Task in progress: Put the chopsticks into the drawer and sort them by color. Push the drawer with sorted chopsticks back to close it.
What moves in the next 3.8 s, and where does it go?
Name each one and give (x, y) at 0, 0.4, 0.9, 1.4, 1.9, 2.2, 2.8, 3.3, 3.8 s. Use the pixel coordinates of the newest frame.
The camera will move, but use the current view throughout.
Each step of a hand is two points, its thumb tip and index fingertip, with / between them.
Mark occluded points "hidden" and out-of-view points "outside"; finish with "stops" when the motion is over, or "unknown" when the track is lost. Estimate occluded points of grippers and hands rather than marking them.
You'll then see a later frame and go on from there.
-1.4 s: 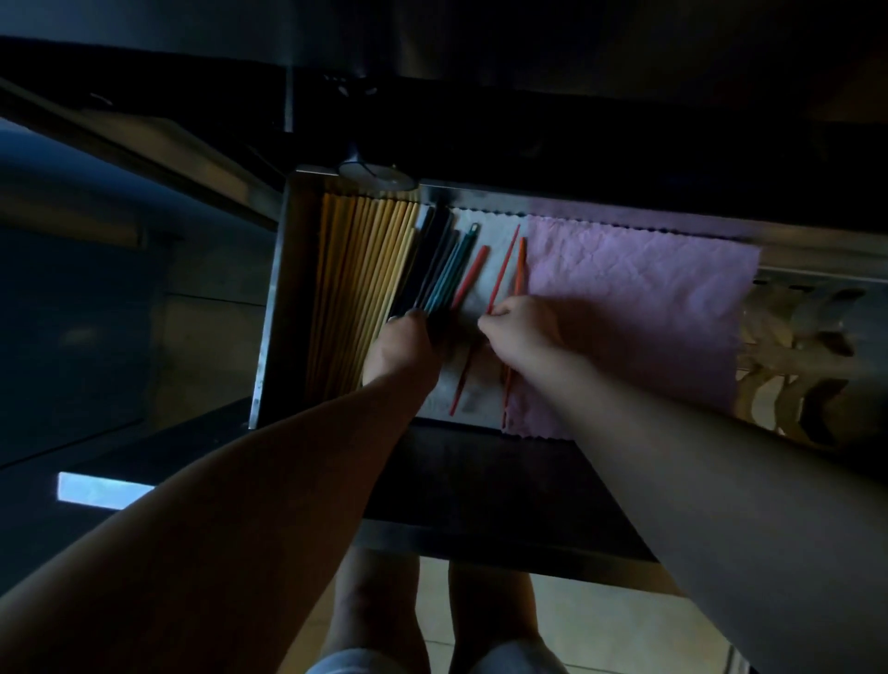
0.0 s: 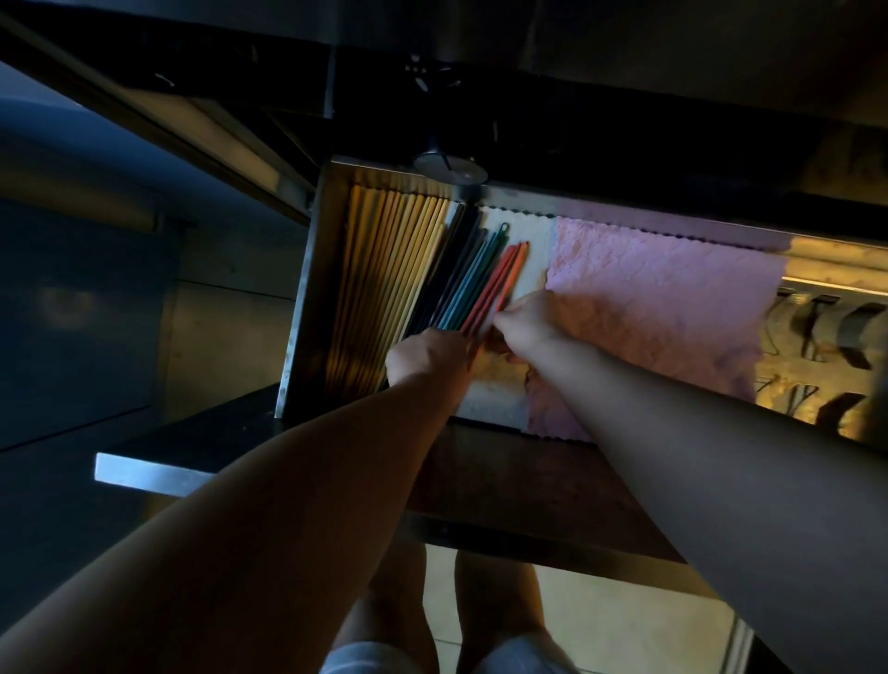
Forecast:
stainless steel drawer: (604, 341) (604, 341) (604, 341) (604, 341) (604, 341) (604, 341) (638, 340) (643, 311) (651, 266)
left hand: (455, 357)/(443, 364) (470, 348)/(480, 285) (482, 364)/(483, 296) (526, 466)/(489, 364) outside/(451, 579) (413, 636)/(406, 570) (395, 524)/(459, 520) (522, 444)/(587, 467) (627, 288)/(601, 295)
right hand: (498, 317)/(494, 322) (500, 297)/(494, 297) (515, 315)/(522, 301) (571, 445)/(606, 356) outside/(662, 605) outside/(699, 626) outside/(776, 566) outside/(788, 493) outside/(868, 341)

